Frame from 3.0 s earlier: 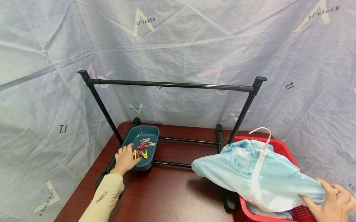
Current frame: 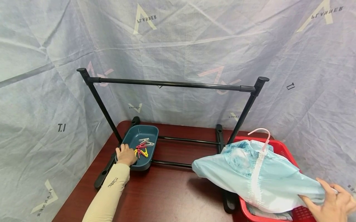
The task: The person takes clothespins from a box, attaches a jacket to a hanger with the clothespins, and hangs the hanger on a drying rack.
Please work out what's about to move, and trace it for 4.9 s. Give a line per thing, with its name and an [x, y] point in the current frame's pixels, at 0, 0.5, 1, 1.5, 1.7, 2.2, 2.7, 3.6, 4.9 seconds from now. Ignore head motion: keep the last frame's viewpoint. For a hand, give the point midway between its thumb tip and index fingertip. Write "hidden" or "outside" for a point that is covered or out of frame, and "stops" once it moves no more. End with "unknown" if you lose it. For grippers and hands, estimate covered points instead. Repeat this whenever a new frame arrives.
yellow clothespin: [136, 152] [135, 151] [135, 149] [134, 147] [135, 147] [135, 145] [135, 143] [136, 140] [141, 146]
left hand: [132, 156] [132, 154] [131, 153] [131, 151] [131, 151] [131, 149] [133, 146] [134, 144] [138, 150]

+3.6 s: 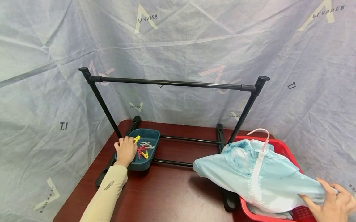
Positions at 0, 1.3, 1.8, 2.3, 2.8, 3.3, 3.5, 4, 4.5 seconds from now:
yellow clothespin: [136, 139] [142, 145] [142, 148] [142, 150] [145, 147] [148, 146] [148, 145] [150, 144] [153, 144]
left hand: [134, 143] [139, 149] [139, 152] [140, 154] [143, 151] [146, 149] [147, 148] [148, 147] [151, 146]

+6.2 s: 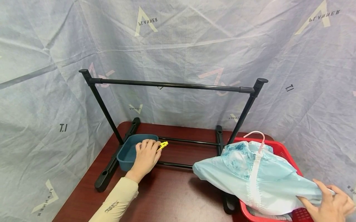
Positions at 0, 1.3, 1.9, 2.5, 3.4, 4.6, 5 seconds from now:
yellow clothespin: [163, 145] [170, 146] [174, 147] [177, 148] [182, 150] [190, 153] [192, 153]
left hand: [161, 147] [169, 148] [171, 149] [175, 150] [180, 152] [187, 155] [189, 155]

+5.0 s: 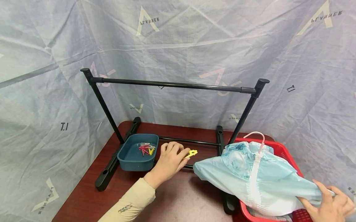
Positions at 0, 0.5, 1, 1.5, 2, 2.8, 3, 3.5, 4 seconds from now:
yellow clothespin: [192, 153] [194, 154] [197, 153] [201, 153] [205, 155] [209, 157] [210, 157] [214, 157] [217, 158]
left hand: [189, 155] [192, 156] [195, 156] [199, 155] [202, 156] [206, 158] [207, 158] [211, 158] [214, 159]

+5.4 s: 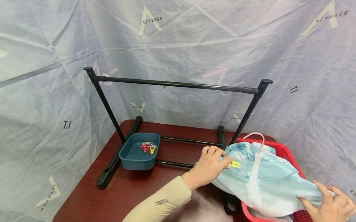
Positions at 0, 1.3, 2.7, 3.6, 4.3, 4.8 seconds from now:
yellow clothespin: [234, 164] [248, 167] [258, 164] [263, 165] [266, 163] [267, 162]
left hand: [232, 165] [245, 166] [254, 161] [258, 162] [261, 161] [261, 159]

